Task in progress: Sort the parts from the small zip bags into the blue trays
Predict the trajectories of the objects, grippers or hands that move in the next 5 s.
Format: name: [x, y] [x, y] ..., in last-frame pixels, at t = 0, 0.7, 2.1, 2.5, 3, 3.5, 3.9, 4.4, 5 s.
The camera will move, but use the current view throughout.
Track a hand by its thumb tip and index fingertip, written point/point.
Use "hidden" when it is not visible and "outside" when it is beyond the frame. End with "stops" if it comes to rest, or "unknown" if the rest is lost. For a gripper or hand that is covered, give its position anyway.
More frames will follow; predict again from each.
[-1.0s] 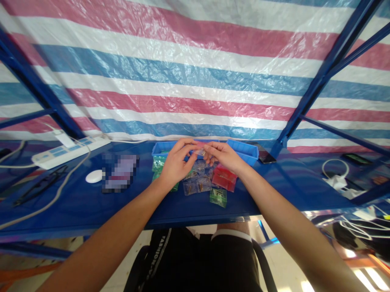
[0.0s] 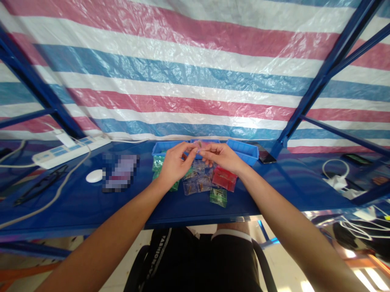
small clear zip bag: [198, 148] [217, 132] hidden hidden hidden hidden hidden hidden hidden
left hand: [198, 151]/[199, 149] [208, 173]/[209, 167] [201, 155]/[201, 155] [200, 153]/[200, 149] [205, 159]/[204, 144] [200, 155]/[203, 151] [201, 156]/[201, 143] [205, 163]/[205, 143] [202, 158]/[206, 154]
right hand: [201, 155]/[200, 155] [218, 133]/[216, 139] [217, 133]/[213, 142] [204, 148]/[204, 151] [204, 150]/[205, 150] [204, 148]/[203, 151] [202, 154]/[199, 151] [204, 151]/[203, 150] [204, 147]/[204, 151]

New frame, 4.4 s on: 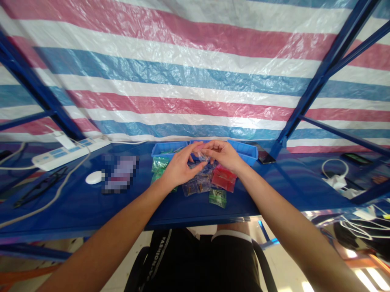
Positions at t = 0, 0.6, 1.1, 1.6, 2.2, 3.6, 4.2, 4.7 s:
small clear zip bag: [199, 153] [203, 153] [200, 155] [200, 155] [207, 137] hidden hidden hidden
small clear zip bag: hidden hidden hidden hidden hidden [199, 165] [203, 155] [200, 156]
left hand: [204, 164]/[204, 144] [200, 159]/[205, 155] [199, 156]/[199, 153] [200, 156]/[200, 152] [208, 170]/[209, 165] [202, 166]/[207, 162] [201, 160]/[204, 157] [199, 163]/[203, 160]
right hand: [203, 152]/[202, 151] [203, 148]/[203, 152] [201, 156]/[200, 157] [199, 157]/[196, 158] [205, 144]/[206, 150] [223, 130]/[219, 138] [204, 146]/[204, 154] [201, 152]/[201, 154]

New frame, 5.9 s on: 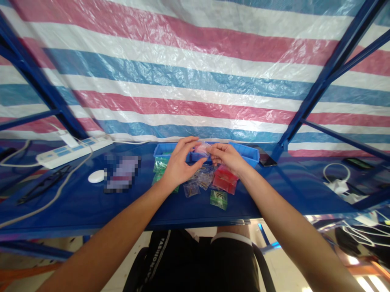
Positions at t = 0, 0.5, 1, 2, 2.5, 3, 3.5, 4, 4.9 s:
small clear zip bag: [202, 150] [206, 154] [203, 153] [204, 156] [202, 155] [200, 158] [200, 157] [199, 157] [197, 152]
left hand: [205, 158]/[204, 145] [203, 158]/[205, 155] [201, 156]/[202, 154] [203, 161]/[208, 151] [202, 158]/[207, 149] [201, 161]/[209, 151] [199, 162]/[206, 151] [198, 161]/[204, 150] [203, 160]/[202, 147]
right hand: [207, 150]/[210, 154] [207, 151]/[207, 155] [206, 150]/[207, 152] [204, 153]/[205, 157] [205, 152]/[202, 154] [202, 156]/[198, 155] [202, 158]/[199, 155] [201, 160]/[199, 157] [203, 153]/[207, 157]

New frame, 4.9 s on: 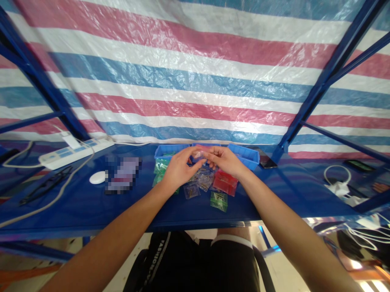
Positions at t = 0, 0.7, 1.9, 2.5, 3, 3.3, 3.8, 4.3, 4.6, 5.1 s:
small clear zip bag: [197, 154] [206, 158] [202, 159] [201, 160] [198, 158] [197, 158] [205, 157] [203, 155] [202, 156] [201, 162]
left hand: [203, 162]/[203, 149] [204, 162]/[206, 159] [199, 162]/[204, 159] [198, 162]/[203, 160] [201, 162]/[208, 152] [202, 162]/[208, 153] [204, 163]/[208, 156] [202, 159]/[204, 156] [202, 161]/[203, 158] [202, 163]/[203, 163]
right hand: [204, 155]/[207, 159] [205, 154]/[208, 161] [203, 158]/[203, 165] [201, 161]/[202, 168] [201, 160]/[199, 158] [202, 157]/[204, 159] [205, 151]/[209, 158] [205, 150]/[208, 160] [204, 154]/[203, 162] [203, 155]/[202, 169]

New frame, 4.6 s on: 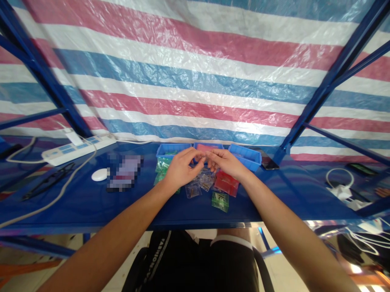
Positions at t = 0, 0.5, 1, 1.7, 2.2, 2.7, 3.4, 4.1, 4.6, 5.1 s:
left hand: [205, 160]/[206, 157] [204, 163]/[206, 162] [203, 160]/[205, 153] [206, 161]/[209, 147] [205, 161]/[211, 151] [204, 159]/[209, 153] [202, 159]/[207, 156] [206, 162]/[205, 145] [203, 158]/[208, 153] [203, 158]/[207, 155]

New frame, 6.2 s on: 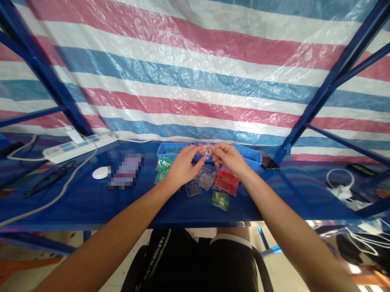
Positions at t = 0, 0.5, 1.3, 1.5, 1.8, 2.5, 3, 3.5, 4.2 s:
small clear zip bag: [206, 151] [207, 150] [213, 144] [214, 142] [230, 136] hidden hidden hidden hidden
small clear zip bag: hidden hidden hidden hidden [207, 170] [206, 163] [204, 160] [208, 156] [204, 157]
left hand: [206, 159]/[207, 149] [204, 165]/[208, 157] [205, 170]/[208, 165] [207, 172]/[209, 167] [206, 171]/[208, 168] [204, 159]/[208, 158] [204, 155]/[206, 148] [208, 161]/[211, 157] [204, 157]/[204, 157]
right hand: [211, 147]/[212, 154] [212, 146]/[213, 153] [217, 141]/[219, 149] [219, 140]/[220, 146] [230, 139]/[231, 140] [234, 133]/[230, 143] [205, 156]/[207, 155] [210, 152]/[210, 150] [206, 156]/[204, 156]

